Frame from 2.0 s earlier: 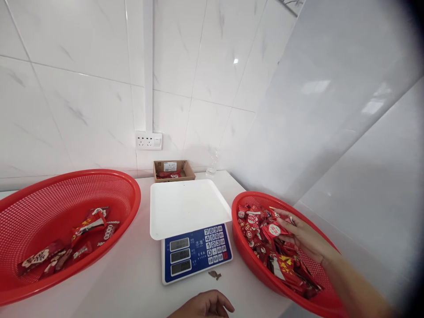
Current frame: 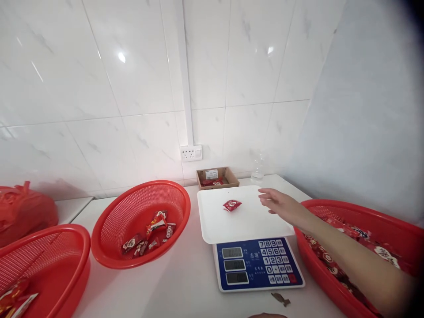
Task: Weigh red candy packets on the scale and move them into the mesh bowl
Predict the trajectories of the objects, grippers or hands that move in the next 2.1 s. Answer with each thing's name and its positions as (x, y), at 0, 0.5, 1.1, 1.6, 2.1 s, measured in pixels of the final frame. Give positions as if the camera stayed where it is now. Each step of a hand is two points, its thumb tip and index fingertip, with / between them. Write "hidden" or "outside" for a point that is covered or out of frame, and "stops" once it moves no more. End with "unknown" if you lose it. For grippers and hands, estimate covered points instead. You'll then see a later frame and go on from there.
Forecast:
white and red candy packet: hidden (336, 239) (336, 239) (332, 236) (360, 233)
right hand: (260, 198)/(256, 191) (344, 284)/(323, 254) (343, 254)/(334, 234) (333, 251)/(326, 222) (371, 224)/(364, 221)

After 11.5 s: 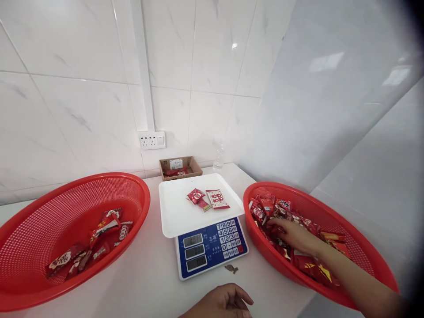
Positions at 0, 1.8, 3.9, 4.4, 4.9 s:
red candy packet with pale print: hidden (199, 229) (209, 225) (209, 225) hidden
left hand: outside/(251, 306) (195, 217)/(191, 206) unknown

